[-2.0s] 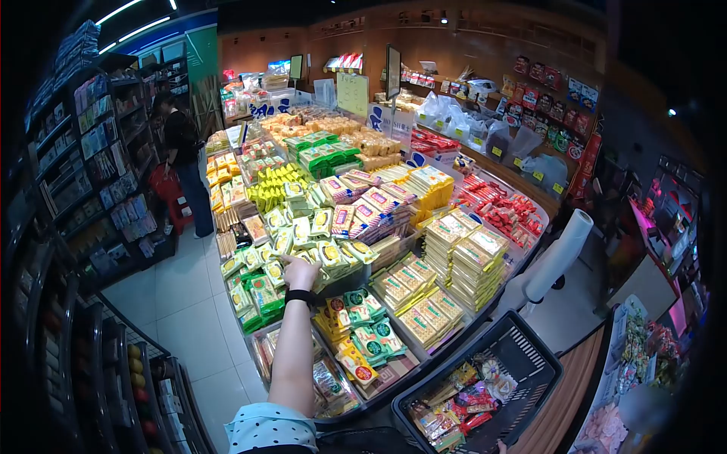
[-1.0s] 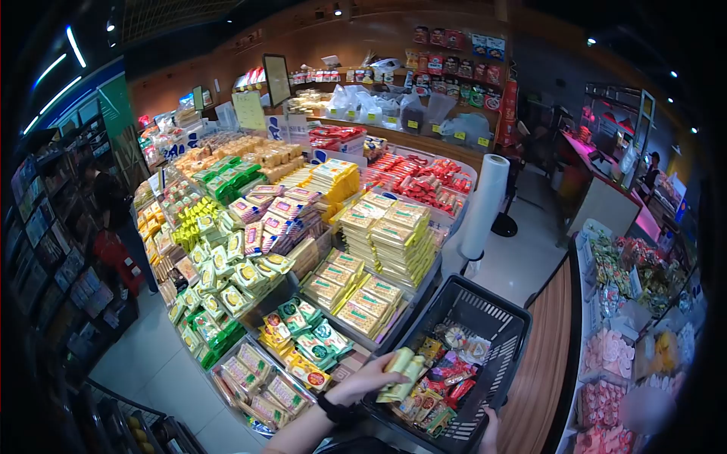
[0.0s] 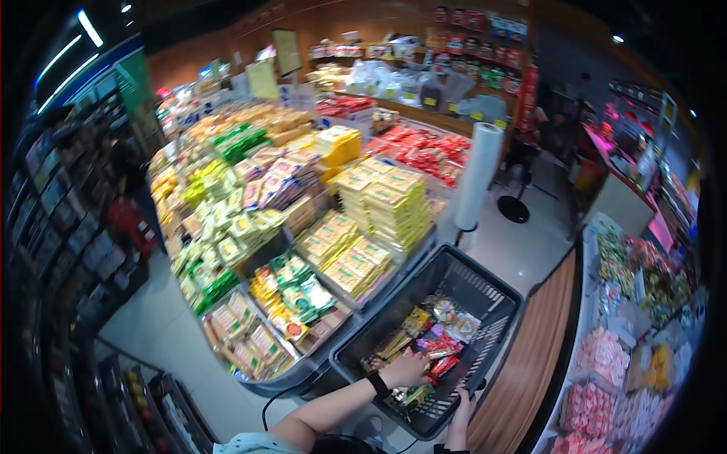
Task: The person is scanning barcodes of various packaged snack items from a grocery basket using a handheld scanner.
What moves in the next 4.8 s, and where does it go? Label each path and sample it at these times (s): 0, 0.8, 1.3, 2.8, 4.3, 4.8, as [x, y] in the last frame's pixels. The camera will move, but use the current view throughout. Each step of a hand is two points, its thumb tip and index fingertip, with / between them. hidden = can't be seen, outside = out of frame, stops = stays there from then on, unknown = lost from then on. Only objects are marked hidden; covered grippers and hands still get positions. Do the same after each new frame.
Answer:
green-edged cracker pack: [202, 278] [202, 278] [198, 277] [387, 359] stops
green-edged cracker pack: hidden hidden [208, 284] [381, 343] [401, 335] [401, 335]
left hand: [428, 381]/[426, 360] [190, 294]/[189, 294] [196, 275]/[179, 278] [386, 355]/[380, 333] [241, 331]/[246, 320] unknown
right hand: [460, 390]/[462, 386] [431, 403]/[423, 400] [405, 386]/[399, 383] [463, 379]/[465, 377] [450, 403]/[443, 401] unknown

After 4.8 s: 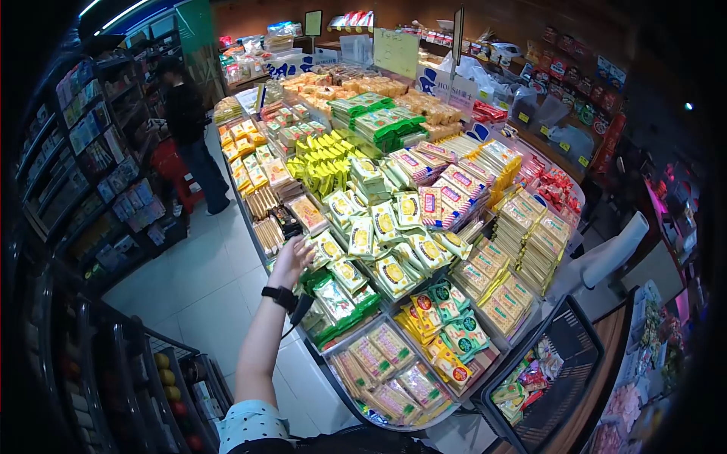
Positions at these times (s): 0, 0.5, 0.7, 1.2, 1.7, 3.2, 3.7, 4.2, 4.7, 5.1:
black handheld barcode scanner: hidden hidden hidden hidden hidden outside outside outside [603, 440] [597, 444]
clear cracker pack with orange label: [309, 213] [309, 213] [307, 209] [294, 204] [333, 224] [544, 386] [555, 388] [557, 385] [600, 398] [582, 413]
clear cracker pack with orange label: hidden hidden hidden [293, 211] [338, 231] [528, 385] hidden hidden hidden [524, 380]

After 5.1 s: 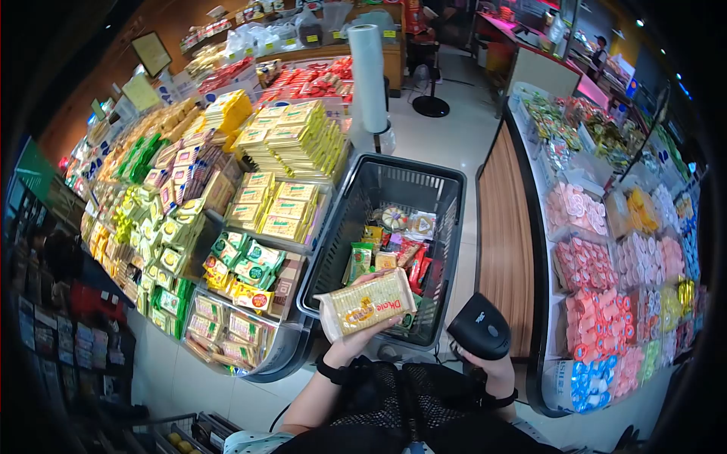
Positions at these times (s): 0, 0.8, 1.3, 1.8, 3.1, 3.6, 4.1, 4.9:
black handheld barcode scanner: [479, 329] [371, 331] [286, 337] [301, 314] [308, 297] [337, 302] [418, 305] [435, 310]
clear cracker pack with orange label: [366, 304] [338, 317] [234, 329] [151, 324] [119, 255] [132, 259] stops
left hand: [398, 321]/[378, 276] [343, 324]/[308, 292] [212, 341]/[201, 323] [121, 321]/[131, 321] [119, 252]/[115, 249] [196, 247]/[197, 238] [389, 290]/[389, 266] [388, 251]/[396, 248]
right hand: [459, 360]/[470, 314] [358, 354]/[359, 342] [277, 359]/[280, 331] [291, 323]/[298, 321] [298, 302]/[304, 303] [323, 311]/[330, 309] [405, 320]/[405, 317] [423, 325]/[422, 322]

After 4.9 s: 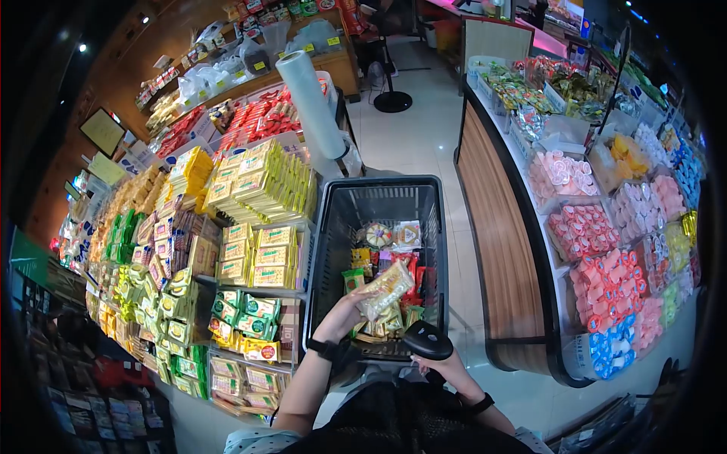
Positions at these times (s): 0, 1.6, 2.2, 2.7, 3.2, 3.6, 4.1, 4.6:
black handheld barcode scanner: [427, 342] [356, 384] [364, 365] [369, 353] [394, 348] [405, 354] [406, 368] [413, 365]
clear cracker pack with orange label: [384, 289] [130, 368] [136, 347] [140, 332] stops
green-edged cracker pack: [357, 315] [357, 315] [357, 315] [357, 315] [357, 315] [367, 306] [366, 303] [360, 289]
left hand: [369, 292]/[378, 284] [119, 379]/[120, 373] unknown
right hand: [417, 358]/[416, 355] [343, 390]/[354, 374] unknown

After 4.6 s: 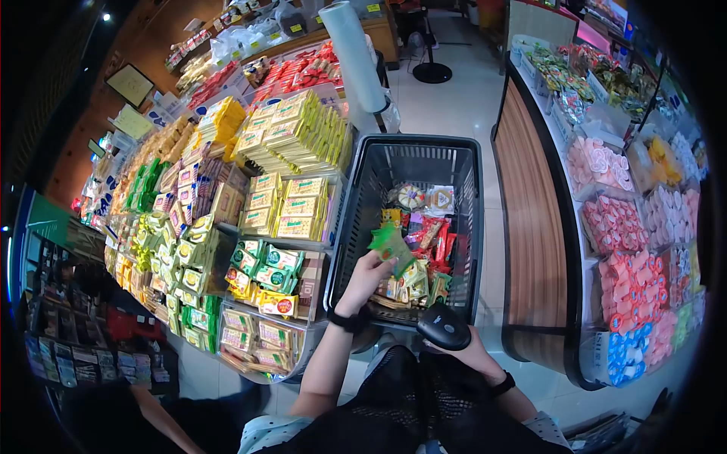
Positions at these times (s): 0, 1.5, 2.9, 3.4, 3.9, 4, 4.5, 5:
black handheld barcode scanner: [443, 328] [442, 335] [448, 308] [456, 305] [453, 307] [453, 308] [440, 320] [439, 334]
green-edged cracker pack: [392, 246] [187, 341] [197, 319] stops
green-edged cracker pack: [384, 247] [384, 247] [384, 247] [383, 243] [392, 231] [390, 252] [389, 296] [222, 326]
left hand: [393, 260]/[394, 258] [175, 348]/[183, 345] [363, 259]/[365, 247] [392, 241]/[385, 226] [386, 254]/[378, 232] [382, 273]/[372, 251] [378, 322]/[377, 308] [224, 350]/[207, 348]
right hand: [432, 346]/[436, 326] [427, 343]/[431, 331] [431, 321]/[436, 309] [441, 321]/[444, 309] [439, 323]/[443, 308] [436, 323]/[441, 310] [425, 337]/[433, 319] [424, 346]/[429, 330]

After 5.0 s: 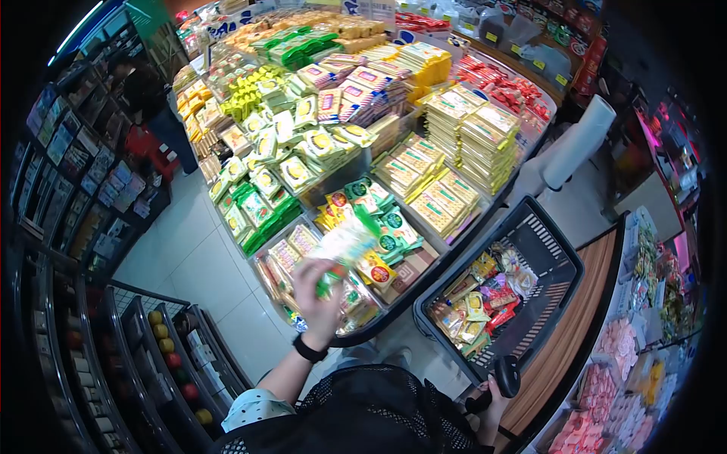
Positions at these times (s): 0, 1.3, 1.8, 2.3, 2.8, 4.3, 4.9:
black handheld barcode scanner: [505, 377] [516, 359] [522, 365] [520, 368] [525, 369] [527, 365] [538, 366]
green-edged cracker pack: [344, 246] [258, 199] stops
pale yellow-green snack packet: [475, 305] [475, 305] [475, 305] [487, 292] [488, 326] hidden hidden
pale yellow-green snack packet: [473, 330] [473, 330] [473, 330] [473, 330] [473, 330] [473, 330] [477, 311]
left hand: [343, 279]/[330, 264] [352, 221]/[332, 225] [488, 317]/[502, 290] [495, 299]/[492, 294] [500, 344]/[504, 336] [480, 250]/[485, 232] [489, 328]/[488, 301]
right hand: [490, 379]/[498, 369] [504, 361]/[507, 355] [510, 368]/[514, 361] [509, 380]/[511, 365] [513, 383]/[513, 368] [518, 365]/[516, 355] [529, 371]/[526, 360]

